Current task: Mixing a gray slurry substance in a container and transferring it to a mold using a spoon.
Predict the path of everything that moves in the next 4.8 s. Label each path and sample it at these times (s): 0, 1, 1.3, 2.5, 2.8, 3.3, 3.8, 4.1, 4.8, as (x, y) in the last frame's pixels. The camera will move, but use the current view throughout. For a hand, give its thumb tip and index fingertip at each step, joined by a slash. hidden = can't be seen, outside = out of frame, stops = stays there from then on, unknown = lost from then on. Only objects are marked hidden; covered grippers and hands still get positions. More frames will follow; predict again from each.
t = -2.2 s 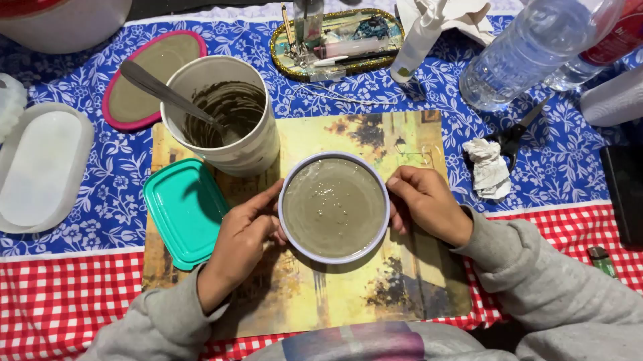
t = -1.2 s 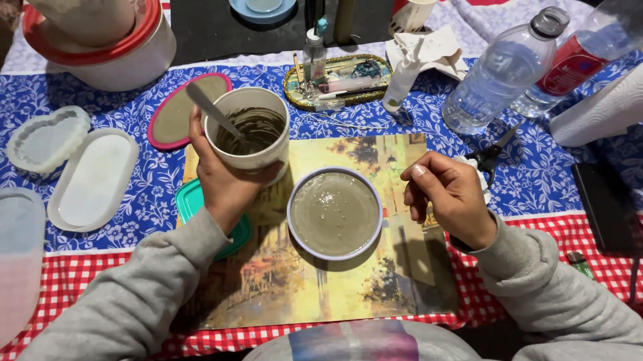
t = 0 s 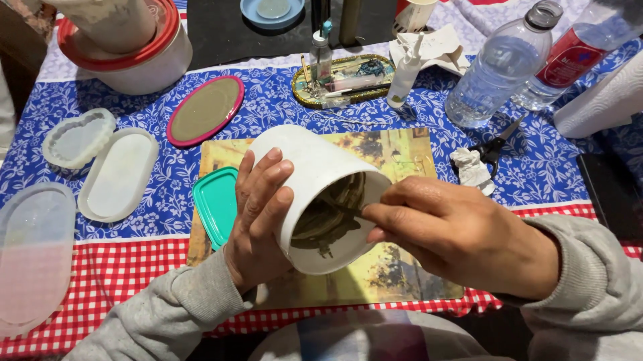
white plastic mixing cup: (318, 197) (315, 180) (247, 169) (260, 175) (288, 187) (299, 189) (312, 191) (316, 192) (322, 192)
metal spoon: (352, 213) (370, 208) (374, 190) (417, 185) (397, 182) (354, 178) (335, 188) (343, 210) (357, 192)
left hand: (331, 226)/(286, 191) (321, 205)/(324, 200) (274, 188)/(247, 171) (285, 192)/(255, 164) (313, 207)/(263, 169) (319, 207)/(263, 183) (321, 212)/(272, 185) (326, 222)/(288, 191) (329, 222)/(298, 184)
right hand: (376, 244)/(367, 214) (391, 198)/(373, 201) (433, 196)/(419, 198) (471, 183)/(453, 184) (458, 166)/(432, 167) (366, 186)/(363, 159) (388, 217)/(358, 191) (400, 227)/(367, 210) (408, 220)/(377, 198)

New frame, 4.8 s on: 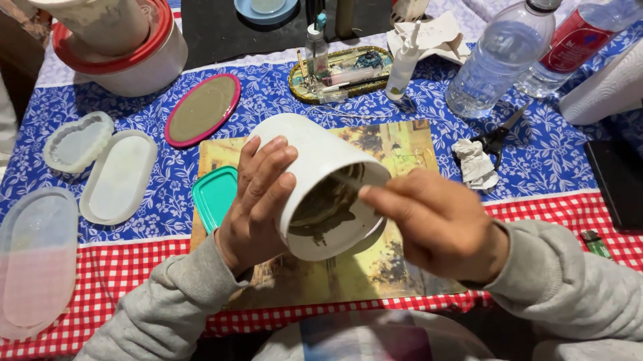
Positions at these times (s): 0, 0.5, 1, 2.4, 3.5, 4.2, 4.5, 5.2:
white plastic mixing cup: (318, 186) (319, 183) (320, 182) (307, 166) (298, 151) (215, 149) (239, 150) (248, 146)
metal spoon: (352, 185) (350, 197) (350, 210) (353, 182) (354, 194) (390, 214) (390, 216) (412, 197)
left hand: (325, 215)/(288, 178) (327, 214)/(293, 175) (325, 209)/(298, 173) (313, 191)/(319, 158) (299, 173)/(295, 162) (263, 177)/(169, 140) (280, 176)/(196, 136) (284, 182)/(209, 131)
right hand: (403, 211)/(369, 189) (399, 217)/(368, 197) (397, 227)/(363, 208) (374, 173)/(360, 179) (381, 188)/(363, 188) (445, 241)/(426, 218) (424, 253)/(425, 224) (450, 195)/(438, 194)

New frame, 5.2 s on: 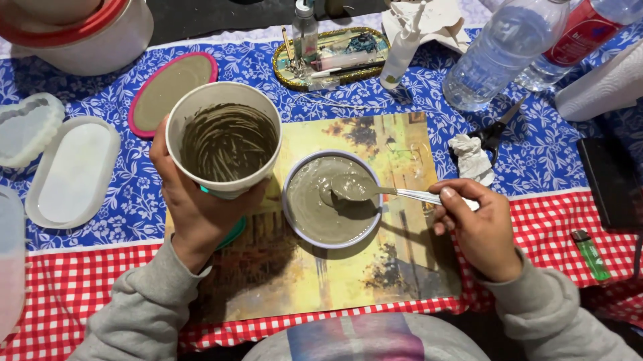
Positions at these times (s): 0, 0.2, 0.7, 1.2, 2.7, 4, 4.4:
metal spoon: (404, 193) (393, 198) (389, 182) (382, 181) (382, 188) (405, 174) (395, 203)
right hand: (445, 192)/(431, 190) (433, 188)/(420, 191) (426, 174)/(415, 177) (414, 173)/(403, 175) (418, 175)/(408, 179) (446, 167)/(435, 169) (433, 186)/(423, 190)

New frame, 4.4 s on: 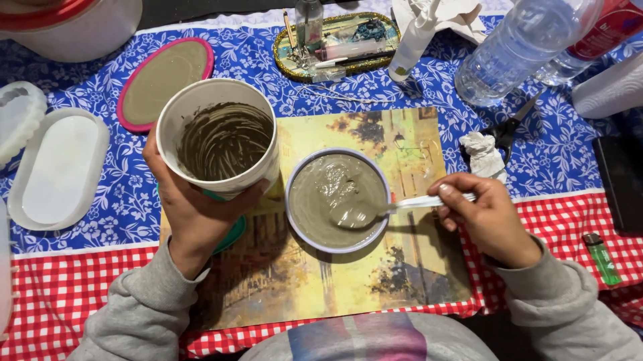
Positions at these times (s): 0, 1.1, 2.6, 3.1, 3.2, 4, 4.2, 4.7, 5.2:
white plastic mixing cup: (218, 138) (241, 153) (271, 205) (276, 194) (276, 191) (289, 182) (267, 152) (215, 130) (228, 133)
metal spoon: (402, 206) (406, 197) hidden (355, 227) (375, 212) (331, 221) (343, 194) (392, 210) (390, 212)
left hand: (267, 182)/(173, 124) (282, 190)/(192, 125) (281, 268)/(283, 174) (292, 237)/(277, 191) (293, 231)/(274, 190) (299, 214)/(287, 179) (279, 182)/(250, 151) (261, 172)/(162, 114) (270, 177)/(175, 114)
right hand: (443, 189)/(432, 193) (466, 217)/(449, 198) (354, 225)/(324, 207) (409, 235)/(386, 229) (436, 219)/(415, 206) (375, 234)/(355, 222) (402, 194)/(384, 191) (462, 255)/(453, 225) (450, 250)/(440, 225)

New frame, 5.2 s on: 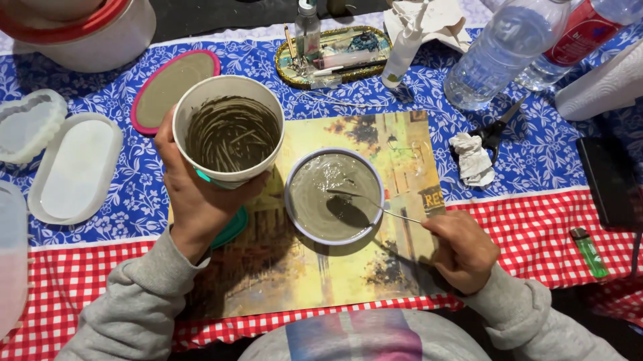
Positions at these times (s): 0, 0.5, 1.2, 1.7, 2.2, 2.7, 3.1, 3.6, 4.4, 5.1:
white plastic mixing cup: (229, 131) (235, 137) (221, 121) (227, 121) stops
metal spoon: (384, 210) (402, 183) (255, 123) (246, 96) stops
round lavender mold: (334, 197) (334, 197) (334, 197) (334, 197) (329, 192) (322, 191) stops
left hand: (268, 174)/(181, 113) (272, 178)/(188, 115) (263, 156)/(180, 100) (268, 215)/(261, 201) (280, 198)/(295, 187) (276, 199)/(294, 192) (275, 200)/(288, 219) (275, 205)/(293, 207) (275, 201)/(289, 217) (273, 202)/(289, 211)
right hand: (442, 245)/(431, 220) (463, 191)/(454, 185) (380, 106)/(369, 96) (375, 157)/(369, 167) (375, 174)/(378, 184) (373, 176)/(376, 186) stops

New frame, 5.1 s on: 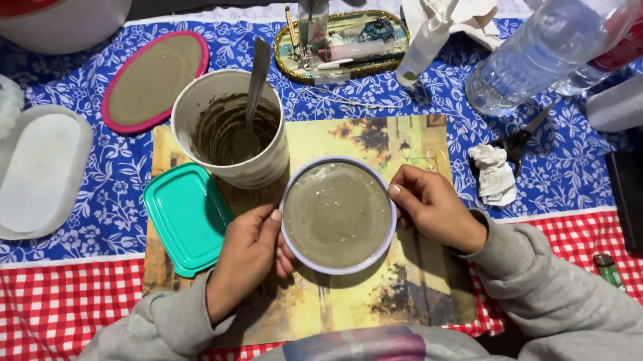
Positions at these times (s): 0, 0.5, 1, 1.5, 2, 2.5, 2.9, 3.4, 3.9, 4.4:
left hand: (278, 211)/(295, 220) (279, 211)/(294, 223) (278, 209)/(290, 236) (280, 210)/(299, 215) (279, 210)/(297, 219) (280, 210)/(292, 237) (279, 210)/(294, 226) (279, 208)/(296, 219) (280, 208)/(296, 219) (279, 207)/(293, 227)

